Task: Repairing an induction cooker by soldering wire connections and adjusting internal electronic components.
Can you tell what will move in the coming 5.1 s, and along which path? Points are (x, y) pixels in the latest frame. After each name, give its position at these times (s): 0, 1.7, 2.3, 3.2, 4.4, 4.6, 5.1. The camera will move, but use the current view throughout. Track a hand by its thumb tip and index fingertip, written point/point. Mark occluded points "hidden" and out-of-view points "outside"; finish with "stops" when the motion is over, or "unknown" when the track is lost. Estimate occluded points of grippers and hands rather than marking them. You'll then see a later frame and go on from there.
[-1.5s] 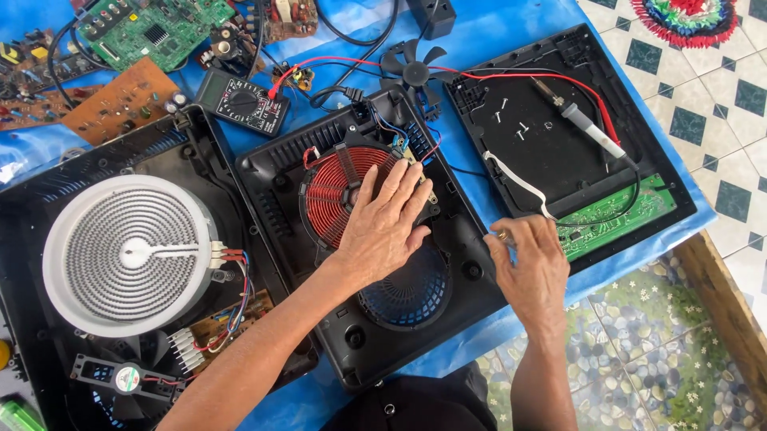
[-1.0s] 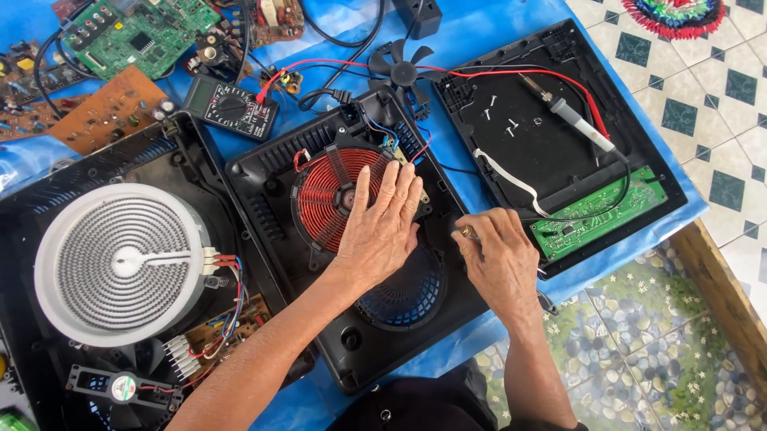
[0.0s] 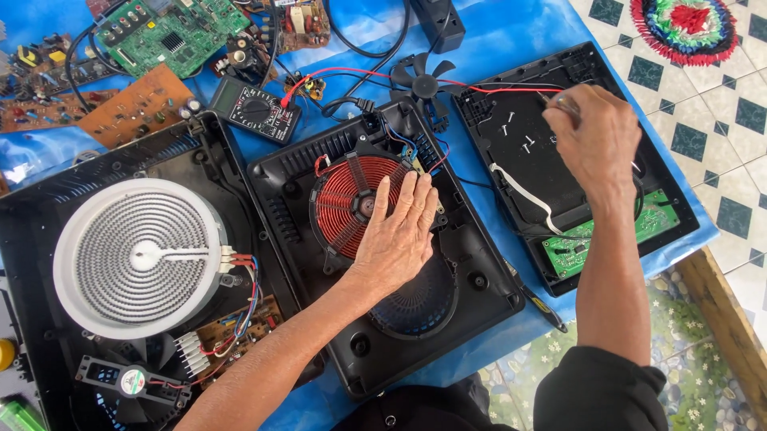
clear-handled tester screwdriver with brass cap: (562, 105) (514, 128) (458, 210) (443, 224) (470, 222) stops
left hand: (430, 238)/(434, 188) (415, 236)/(418, 200) (424, 239)/(426, 193) (426, 239)/(426, 195) (431, 248)/(424, 207) stops
right hand: (555, 111)/(557, 107) (512, 139)/(515, 149) (443, 225)/(443, 220) (438, 229)/(441, 221) (464, 229)/(462, 219) stops

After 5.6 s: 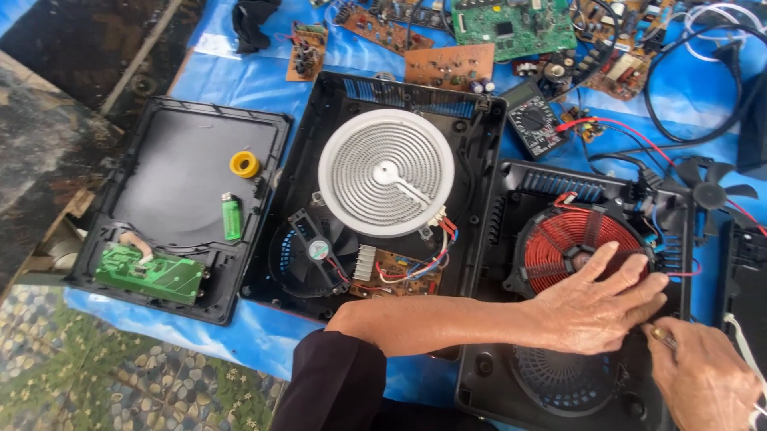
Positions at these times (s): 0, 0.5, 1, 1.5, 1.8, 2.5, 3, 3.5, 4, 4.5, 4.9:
clear-handled tester screwdriver with brass cap: (665, 338) (683, 333) (658, 336) (655, 332) (656, 331) (656, 335) (690, 339) (664, 333) (717, 338) outside outside
right hand: (661, 339)/(666, 334) (662, 323)/(674, 323) (661, 331)/(662, 326) (657, 332)/(668, 329) (661, 330)/(673, 333) (661, 329)/(672, 334) (684, 328)/(684, 325) (659, 329)/(670, 329) (687, 333)/(708, 329) outside outside

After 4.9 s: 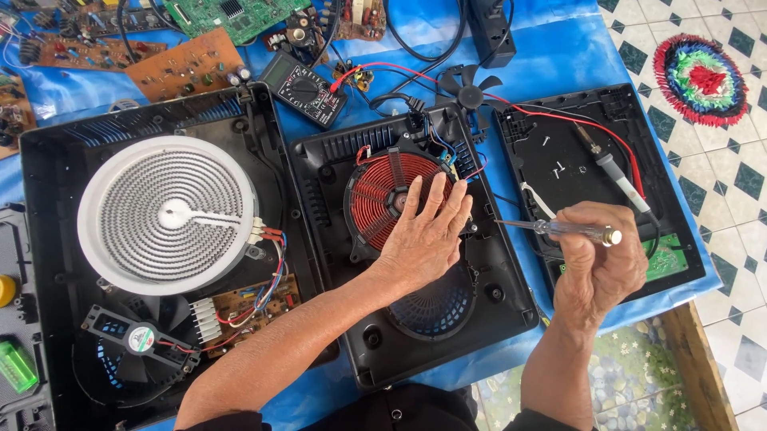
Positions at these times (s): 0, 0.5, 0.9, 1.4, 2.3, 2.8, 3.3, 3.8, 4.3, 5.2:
clear-handled tester screwdriver with brass cap: (561, 229) (537, 233) (513, 232) (522, 224) (517, 216) (522, 214) (519, 206) (523, 202) (516, 206) (517, 205)
right hand: (568, 230)/(574, 216) (537, 237)/(541, 220) (513, 234)/(515, 220) (504, 215)/(535, 208) (516, 216)/(513, 183) (516, 209)/(549, 179) (523, 205)/(528, 183) (497, 202)/(530, 171) (501, 213)/(502, 200) (491, 213)/(496, 212)

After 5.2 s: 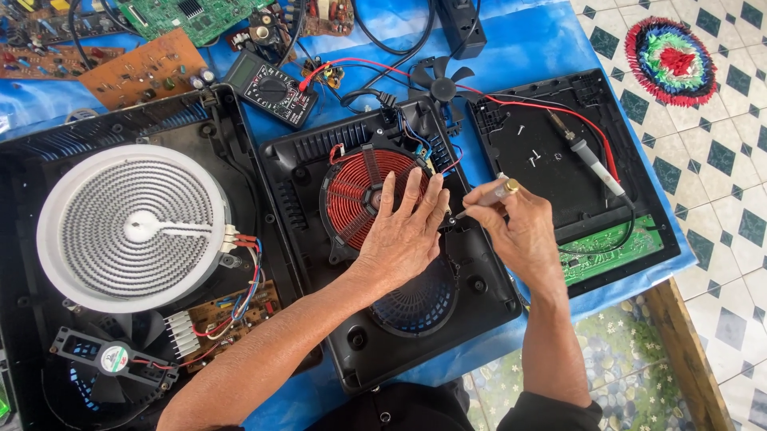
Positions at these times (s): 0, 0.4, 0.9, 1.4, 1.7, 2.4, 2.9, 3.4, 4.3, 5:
clear-handled tester screwdriver with brass cap: (490, 198) (494, 190) (491, 214) (479, 172) (481, 183) (469, 193) (487, 203) (487, 180) (511, 199) (492, 188)
right hand: (465, 206)/(470, 205) (456, 198)/(485, 201) (464, 219)/(462, 216) (445, 191)/(463, 180) (468, 193)/(458, 188) (444, 193)/(470, 196) (467, 213)/(465, 208) (458, 193)/(469, 188) (480, 199)/(490, 201) (459, 197)/(476, 197)

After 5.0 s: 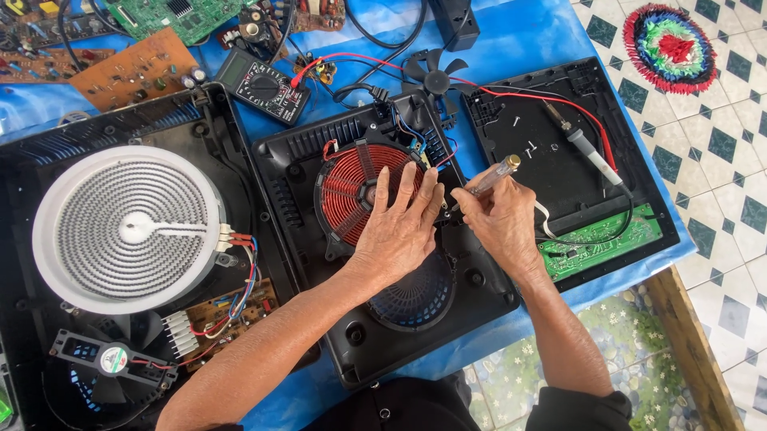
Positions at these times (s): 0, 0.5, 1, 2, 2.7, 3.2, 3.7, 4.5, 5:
clear-handled tester screwdriver with brass cap: (488, 180) (472, 188) (400, 120) (298, 137) (315, 118) (309, 138) (304, 125) (304, 138) (301, 149)
left hand: (431, 227)/(438, 182) (431, 226)/(438, 182) (427, 229)/(434, 185) (421, 232)/(427, 196) (421, 231)/(430, 187) (422, 230)/(431, 185) (421, 232)/(431, 186) (420, 230)/(431, 185) (418, 238)/(420, 192)
right hand: (455, 190)/(472, 189) (450, 202)/(456, 196) (417, 142)/(403, 132) (329, 132)/(333, 135) (329, 140)/(332, 136) (326, 151)/(319, 157) (321, 149)/(323, 130) (317, 142)/(331, 147) (310, 164)/(330, 162)

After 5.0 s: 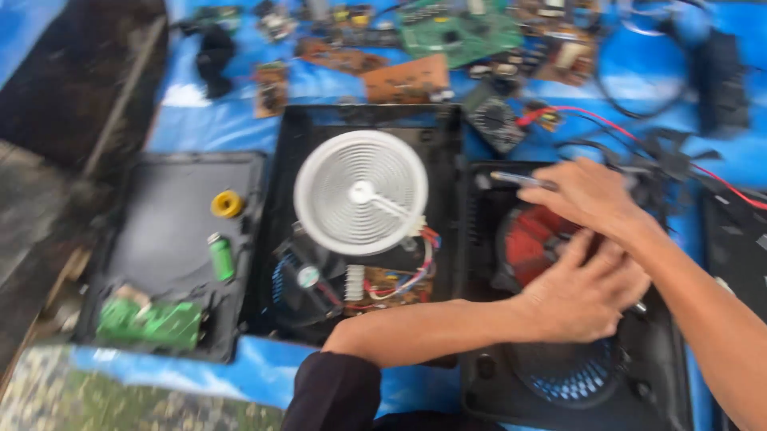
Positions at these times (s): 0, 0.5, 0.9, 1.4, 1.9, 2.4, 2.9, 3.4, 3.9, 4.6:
clear-handled tester screwdriver with brass cap: (525, 181) (515, 186) (547, 184) outside outside outside outside (531, 224) (550, 224) (558, 225)
left hand: (615, 312)/(646, 269) (608, 303)/(631, 260) (620, 302)/(654, 259) (619, 300)/(647, 253) (543, 333)/(560, 291) (457, 332)/(464, 301) (465, 315)/(470, 288) (492, 275)/(489, 258) (513, 272)/(508, 230) (511, 275)/(513, 229)
right hand: (529, 197)/(545, 201) (515, 201)/(538, 200) (557, 197)/(557, 184) outside outside outside outside (540, 240)/(546, 224) (549, 235)/(562, 222) (555, 239)/(564, 227)

